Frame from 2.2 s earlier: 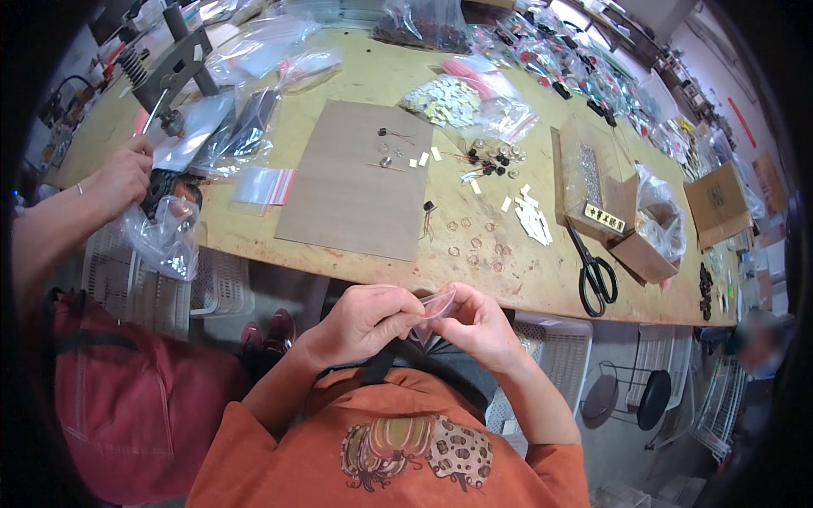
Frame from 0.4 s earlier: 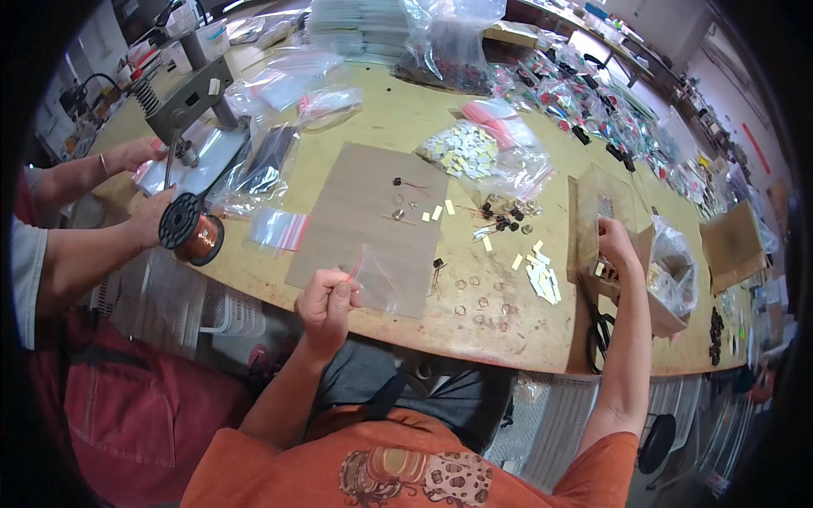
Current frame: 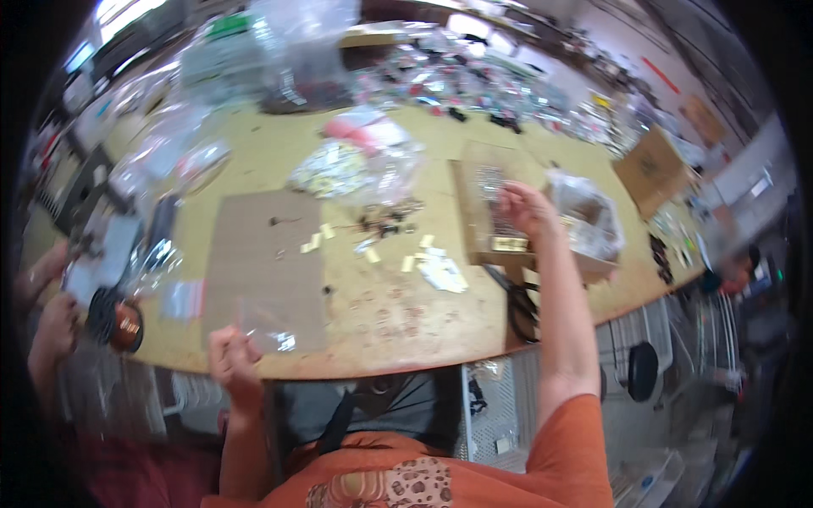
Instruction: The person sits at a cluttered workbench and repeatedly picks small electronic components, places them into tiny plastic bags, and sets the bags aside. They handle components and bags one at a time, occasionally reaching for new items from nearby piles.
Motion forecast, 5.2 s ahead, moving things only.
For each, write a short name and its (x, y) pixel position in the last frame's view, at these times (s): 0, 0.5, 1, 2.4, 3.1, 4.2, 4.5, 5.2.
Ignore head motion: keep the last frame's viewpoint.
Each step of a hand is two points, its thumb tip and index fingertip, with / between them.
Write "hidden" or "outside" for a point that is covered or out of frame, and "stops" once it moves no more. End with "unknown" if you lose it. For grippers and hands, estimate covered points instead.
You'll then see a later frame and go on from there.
small clear zip bag with red seal: (267, 328) (262, 324) (273, 321) (285, 331) (337, 367) (332, 378) (330, 379) (308, 368)
left hand: (235, 334)/(241, 340) (228, 335)/(239, 339) (246, 333)/(252, 335) (271, 329)/(270, 333) (333, 377)/(325, 374) (339, 398)/(340, 391) (338, 396)/(337, 392) (313, 389)/(301, 385)
right hand: (507, 185)/(508, 186) (504, 188)/(496, 182) (479, 202)/(484, 199) (460, 193)/(452, 196) (345, 353)/(340, 351) (354, 382)/(332, 368) (354, 383)/(330, 368) (417, 229)/(416, 223)

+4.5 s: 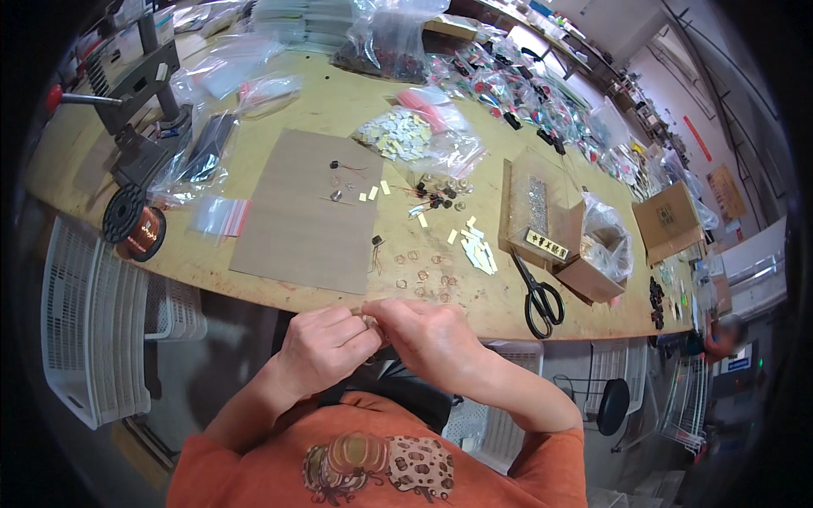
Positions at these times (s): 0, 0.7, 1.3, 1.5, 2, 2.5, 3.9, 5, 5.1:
small clear zip bag with red seal: (368, 321) (348, 307) (357, 294) (359, 300) (351, 303) (338, 298) (362, 291) (348, 301) (342, 298)
small black component with wire leads: hidden hidden hidden hidden hidden (452, 192) (407, 298) (346, 307) (338, 303)
left hand: (371, 340)/(374, 335) (344, 330)/(339, 322) (351, 319)/(345, 315) (363, 320)/(354, 319) (348, 327)/(345, 319) (338, 323)/(327, 318) (357, 317)/(353, 313) (338, 325)/(334, 319) (337, 319)/(326, 316)
right hand: (390, 330)/(374, 310) (461, 209)/(461, 203) (439, 229)/(435, 217) (378, 307)/(370, 291) (455, 213)/(454, 204) (461, 195)/(462, 185) (408, 302)/(410, 293) (384, 277)/(380, 262) (405, 226)/(397, 215)

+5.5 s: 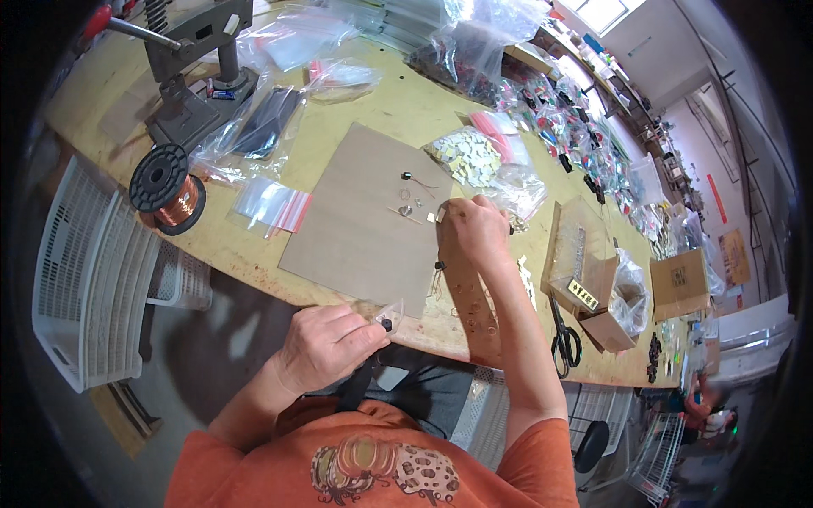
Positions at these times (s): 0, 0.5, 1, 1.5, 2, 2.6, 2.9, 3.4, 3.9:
small clear zip bag with red seal: (389, 317) (386, 315) (362, 308) (402, 316) (445, 342) (397, 296) (391, 285) (375, 278) (370, 266)
small black component with wire leads: (386, 324) (383, 320) (361, 317) (402, 326) (398, 315) (393, 302) (384, 290) (377, 285) (351, 263)
small pale yellow adhesive pad: hidden hidden hidden (525, 316) (441, 350) hidden hidden hidden hidden
left hand: (377, 339)/(378, 333) (374, 337)/(374, 330) (354, 329)/(356, 326) (391, 340)/(392, 337) (434, 363)/(441, 359) (387, 309)/(384, 315) (383, 300)/(382, 302) (375, 295)/(375, 295) (348, 273)/(343, 272)
right hand: (455, 213)/(455, 208) (462, 219)/(468, 213) (550, 233)/(550, 225) (538, 304)/(540, 303) (457, 351)/(461, 341) (548, 262)/(546, 251) (528, 211)/(525, 205) (509, 179)/(504, 173) (493, 182)/(495, 180)

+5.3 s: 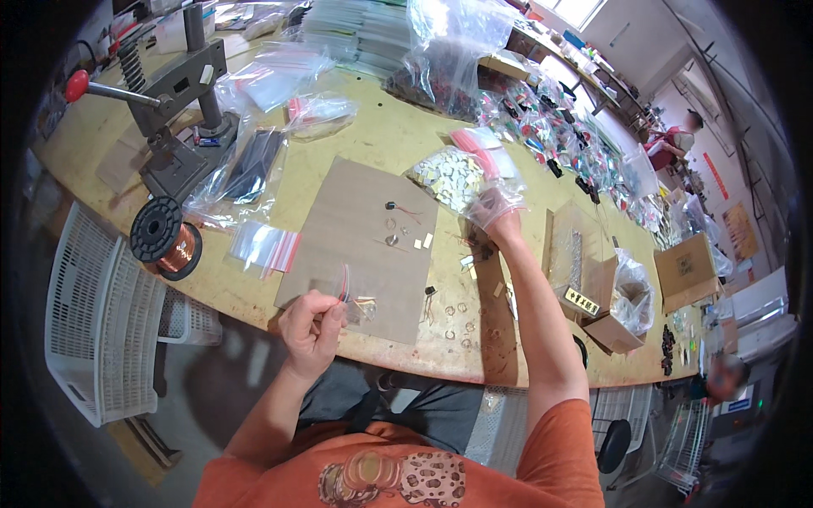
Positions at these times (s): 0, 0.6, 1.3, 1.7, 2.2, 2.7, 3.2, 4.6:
small clear zip bag with red seal: (362, 297) (361, 299) (362, 298) (361, 296) (364, 294) (386, 327) (434, 370) (388, 337)
small black component with wire leads: (344, 297) (344, 298) (344, 296) (344, 295) (350, 290) (382, 313) hidden (380, 322)
small silver metal piece: hidden hidden hidden hidden hidden (504, 298) (440, 373) (399, 351)
left hand: (341, 303)/(336, 307) (343, 304)/(337, 308) (339, 303)/(337, 309) (338, 304)/(337, 307) (347, 298)/(342, 301) (377, 326)/(372, 326) (426, 385)/(428, 380) (358, 323)/(360, 331)
right hand: (474, 205)/(481, 201) (477, 202)/(478, 204) (480, 199)/(479, 193) (491, 203)/(493, 199) (521, 215)/(522, 211) (512, 291)/(513, 285) (455, 368)/(454, 364) (435, 386)/(436, 380)

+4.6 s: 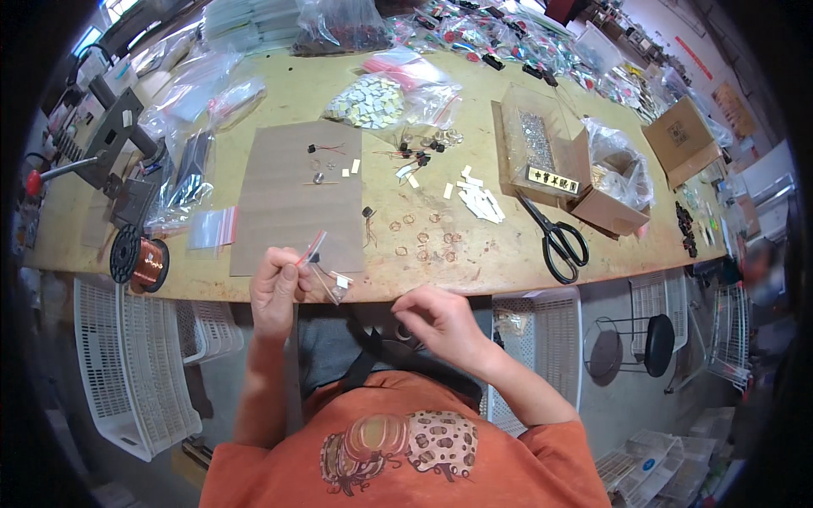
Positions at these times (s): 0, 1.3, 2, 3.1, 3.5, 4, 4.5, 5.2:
small clear zip bag with red seal: (327, 271) (361, 272) (381, 287) (392, 287) (378, 299) (410, 321) (429, 306) (430, 306)
small black component with wire leads: (314, 258) (348, 267) hidden (378, 286) hidden hidden hidden hidden
small silver metal piece: (343, 282) hidden hidden (402, 306) hidden hidden hidden hidden
small copper wire ring: hidden (410, 260) (373, 280) hidden hidden hidden hidden hidden
left hand: (290, 264)/(299, 272) (344, 288)/(339, 287) (367, 307)/(364, 304) (369, 278)/(366, 242) (364, 283)/(366, 265) (381, 309)/(375, 312) (373, 296)/(364, 301) (388, 313)/(383, 317)
right hand: (403, 313)/(403, 306) (422, 270)/(417, 261) (399, 288)/(386, 269) (401, 259)/(394, 258) (387, 276)/(383, 276) (413, 303)/(416, 300) (602, 237)/(622, 229) (620, 214)/(620, 204)

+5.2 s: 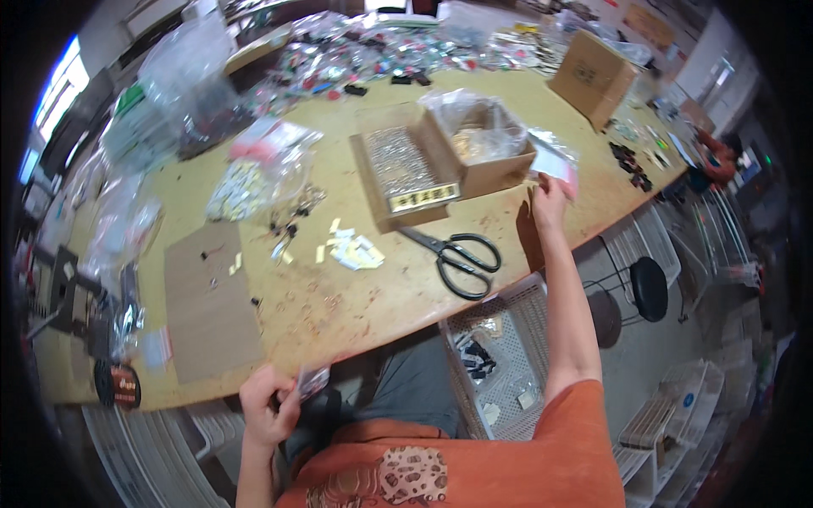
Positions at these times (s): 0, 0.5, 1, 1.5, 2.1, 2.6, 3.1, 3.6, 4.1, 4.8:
small clear zip bag with red seal: (311, 381) (392, 400) hidden hidden (546, 218) stops
small clear zip bag with red seal: hidden hidden hidden (153, 353) (278, 409) (282, 402) (289, 399) (293, 395) (297, 396) (269, 386)
left hand: (295, 390)/(290, 395) (349, 407)/(340, 409) (164, 364)/(161, 365) (140, 369)/(141, 368) (268, 409)/(259, 412) (286, 417)/(272, 406) (280, 408)/(275, 413) (287, 414)/(285, 410) (295, 418)/(286, 417) (277, 403)/(268, 403)
right hand: (533, 188)/(531, 177) (369, 401)/(366, 402) (575, 202)/(566, 191) (535, 225)/(534, 214) (289, 410)/(280, 405) (287, 409)/(290, 410) (289, 407)/(302, 415) (300, 404)/(310, 411) (310, 377)/(315, 385) (328, 331)/(323, 325)

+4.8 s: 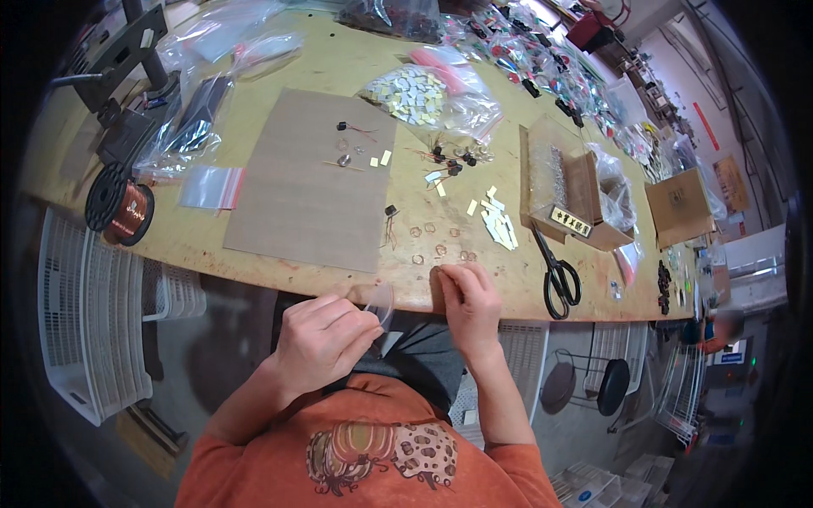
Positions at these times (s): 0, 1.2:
small clear zip bag with red seal: (379, 307) (419, 331)
left hand: (373, 329)/(370, 326) (403, 351)/(405, 348)
right hand: (444, 279)/(447, 271) (570, 226)/(567, 217)

